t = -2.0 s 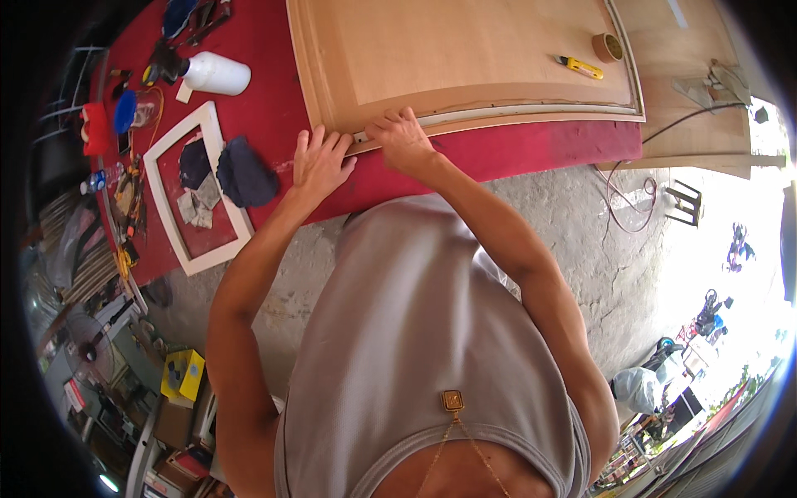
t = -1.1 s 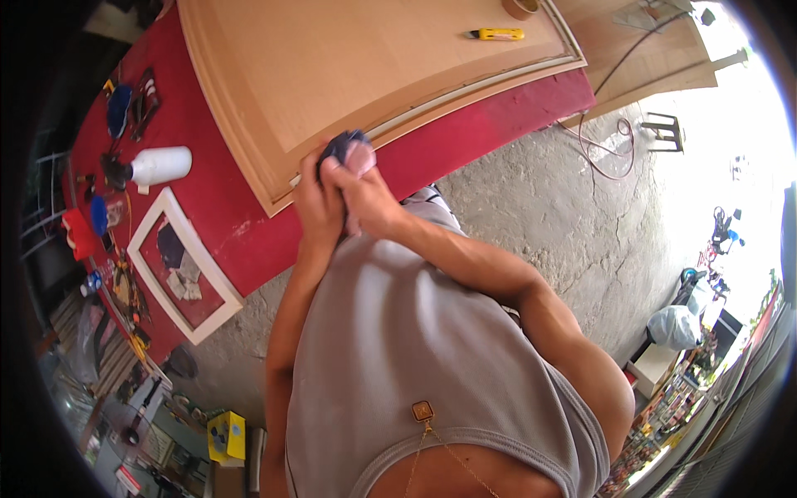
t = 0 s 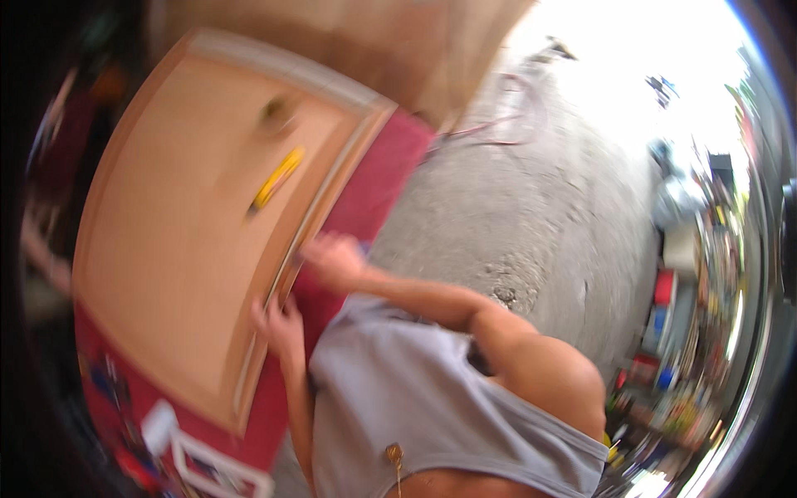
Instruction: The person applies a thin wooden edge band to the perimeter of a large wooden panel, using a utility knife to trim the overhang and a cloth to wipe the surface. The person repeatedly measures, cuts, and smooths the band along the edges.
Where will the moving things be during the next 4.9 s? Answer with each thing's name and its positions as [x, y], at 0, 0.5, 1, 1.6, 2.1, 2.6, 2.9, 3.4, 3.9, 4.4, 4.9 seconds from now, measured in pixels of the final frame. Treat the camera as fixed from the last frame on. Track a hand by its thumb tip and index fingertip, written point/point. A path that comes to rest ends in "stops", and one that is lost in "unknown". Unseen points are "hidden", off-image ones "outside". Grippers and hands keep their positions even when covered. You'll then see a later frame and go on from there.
navy and pink cloth: [359, 251] [350, 257] [344, 226] [345, 218] [403, 133] [423, 125] [386, 183] [296, 359] [267, 420] [231, 361] [334, 159]
left hand: [284, 300]/[270, 296] [289, 282]/[285, 284] [283, 283]/[273, 278] [269, 302]/[249, 300] [219, 393]/[210, 410] [224, 427]/[234, 428] [224, 424]/[235, 424] [225, 424]/[235, 410] [227, 419]/[246, 409] [242, 410]/[237, 418] [238, 423]/[237, 432]
right hand: [313, 268]/[306, 257] [304, 280]/[302, 273] [301, 262]/[309, 255] [310, 260]/[311, 258] [357, 165]/[357, 164] [388, 117]/[393, 114] [344, 175]/[356, 169] [261, 350]/[272, 341] [240, 422]/[245, 413] [249, 393]/[247, 392] [336, 199]/[331, 205]

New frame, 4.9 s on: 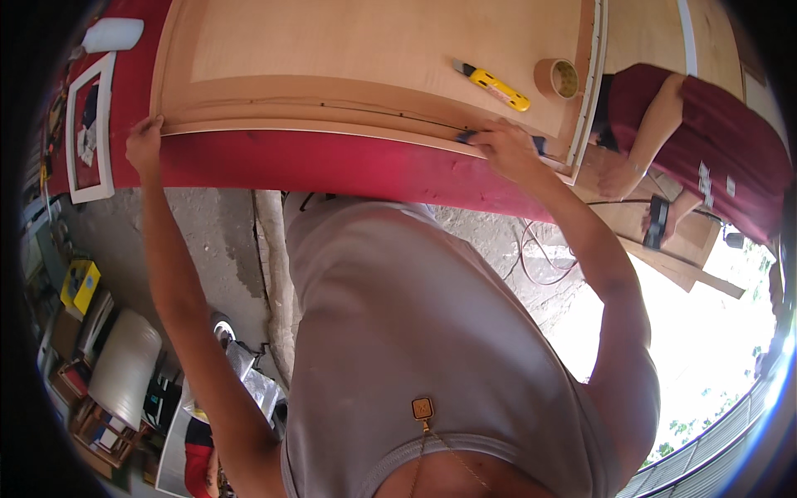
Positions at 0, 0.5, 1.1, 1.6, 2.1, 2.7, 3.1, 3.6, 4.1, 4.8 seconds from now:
navy and pink cloth: [533, 144] [600, 162] [516, 122] [365, 72] [252, 65] [222, 94] [336, 116] [533, 179] [558, 167] [543, 4]
left hand: [159, 118]/[147, 120] [153, 119]/[143, 121] [151, 123]/[141, 124] [155, 111]/[151, 115] [144, 115]/[173, 109] [165, 123]/[174, 114] [198, 128]/[190, 113] [194, 106]/[180, 110] [173, 115]/[167, 111] [194, 138]/[171, 136]
right hand: [482, 147]/[473, 142] [568, 175]/[562, 168] [473, 142]/[466, 135] [316, 116]/[312, 103] [226, 114]/[219, 105] [185, 119]/[186, 107] [276, 113]/[285, 108] [487, 139]/[492, 134] [554, 161]/[557, 158] [566, 45]/[575, 34]

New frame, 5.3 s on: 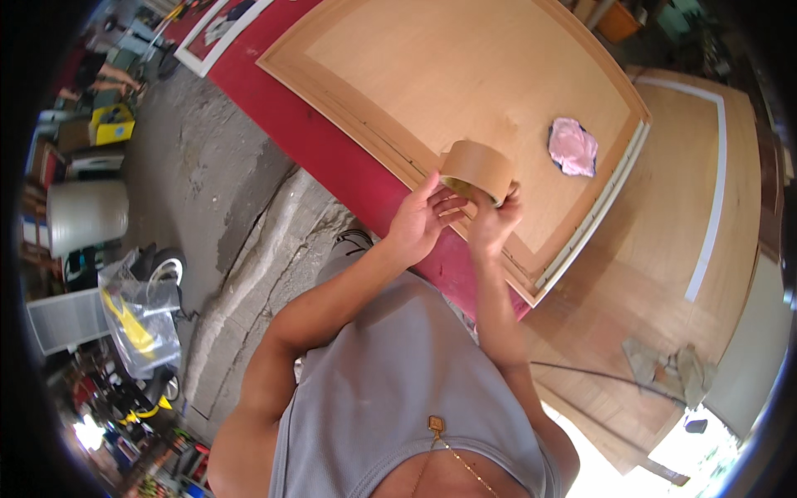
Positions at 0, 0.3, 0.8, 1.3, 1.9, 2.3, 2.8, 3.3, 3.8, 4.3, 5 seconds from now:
roll of brown tape: [477, 173] [404, 167] [334, 95] [325, 89] [319, 87] [316, 87] [315, 85] [308, 81] [306, 81] [308, 83] [369, 122]
left hand: [432, 171]/[456, 178] [370, 152]/[384, 161] [297, 72]/[293, 79] [285, 69]/[275, 61] [281, 64]/[277, 61] [282, 67]/[276, 63] [276, 67]/[266, 58] [288, 41]/[286, 37] [301, 28]/[294, 22] [274, 67]/[284, 53] [283, 67]/[289, 60]
right hand: [475, 189]/[491, 195] [396, 191]/[414, 177] [314, 88]/[331, 96] [303, 76]/[313, 87] [300, 74]/[304, 81] [297, 74]/[302, 82] [297, 74]/[304, 83] [294, 76]/[303, 82] [295, 80]/[306, 83] [297, 86]/[305, 84] [346, 121]/[356, 123]

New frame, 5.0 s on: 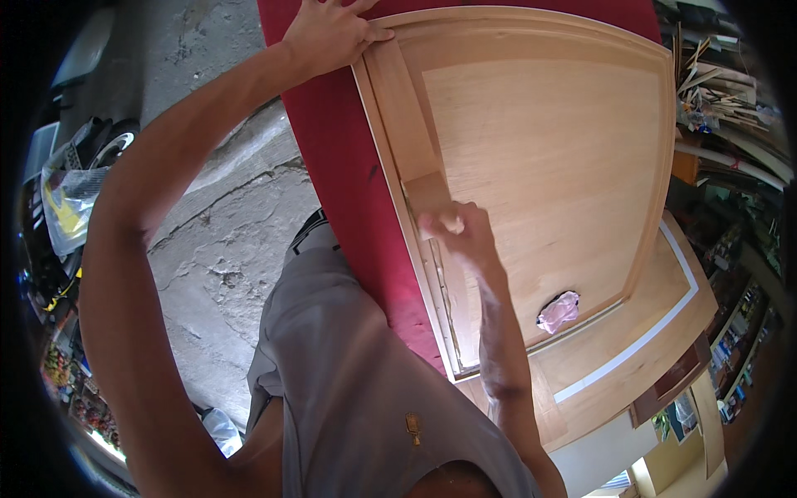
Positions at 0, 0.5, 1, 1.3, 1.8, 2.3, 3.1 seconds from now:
roll of brown tape: [431, 203] [447, 276] [446, 279] [448, 280] [450, 284] [446, 283] [443, 278]
left hand: [374, 45]/[390, 33] [369, 42]/[380, 30] [386, 45]/[395, 29] [371, 50]/[389, 34] [367, 52]/[378, 37] [379, 88]/[388, 65] [405, 219]/[403, 214]
right hand: [416, 225]/[421, 218] [432, 293]/[437, 281] [445, 286]/[441, 264] [438, 270]/[428, 254] [440, 261]/[431, 260] [435, 245]/[424, 261] [443, 219]/[423, 252]

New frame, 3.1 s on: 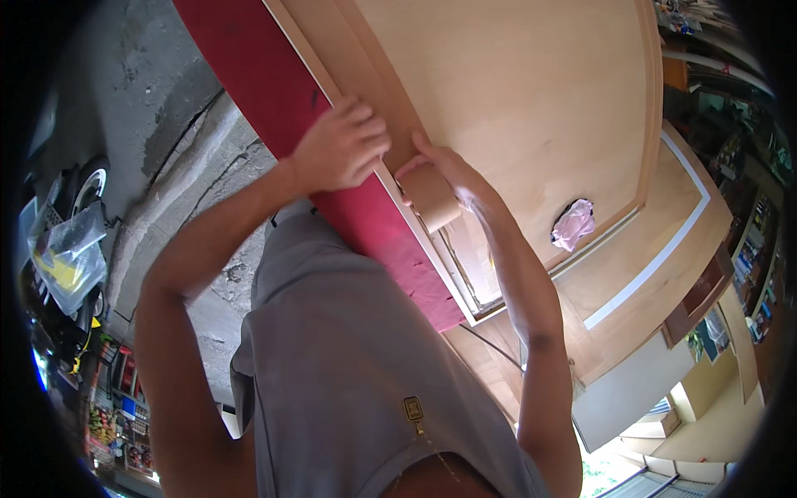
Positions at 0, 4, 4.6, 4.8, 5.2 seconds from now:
roll of brown tape: [431, 198] [486, 325] stops
left hand: [367, 137]/[363, 132] [434, 89]/[371, 57] [467, 204]/[439, 174] [378, 120]/[369, 111] outside
right hand: [414, 130]/[402, 175] [474, 312]/[474, 307] [475, 301]/[472, 301] [484, 298]/[483, 297] [493, 234]/[509, 224]

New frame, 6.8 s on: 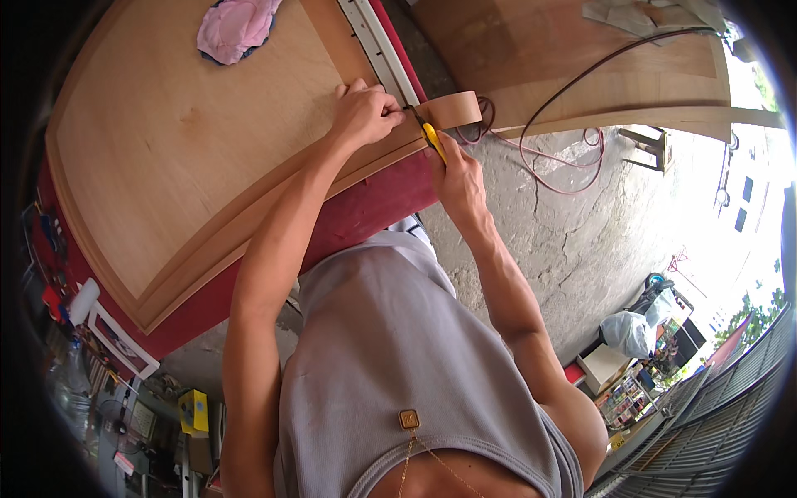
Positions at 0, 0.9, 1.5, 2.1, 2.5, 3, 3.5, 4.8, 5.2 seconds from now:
roll of brown tape: [456, 110] [456, 110] [456, 110] [456, 110] [456, 110] [456, 110] [456, 110] [271, 68] [207, 98]
yellow utility knife: [433, 139] [429, 138] [440, 158] [431, 133] [431, 132] [431, 132] [430, 131] [267, 80] [187, 142]
left hand: [400, 117]/[393, 116] [401, 117]/[393, 115] [402, 116]/[394, 116] [401, 116]/[395, 116] [403, 117]/[394, 115] [404, 122]/[393, 115] [375, 152]/[353, 89] [251, 240]/[235, 228] [172, 300]/[164, 293]
right hand: [432, 150]/[440, 135] [435, 156]/[437, 138] [445, 175]/[446, 157] [408, 162]/[407, 145] [402, 159]/[410, 141] [401, 159]/[413, 140] [406, 156]/[412, 138] [267, 87]/[281, 67] [196, 131]/[211, 119]

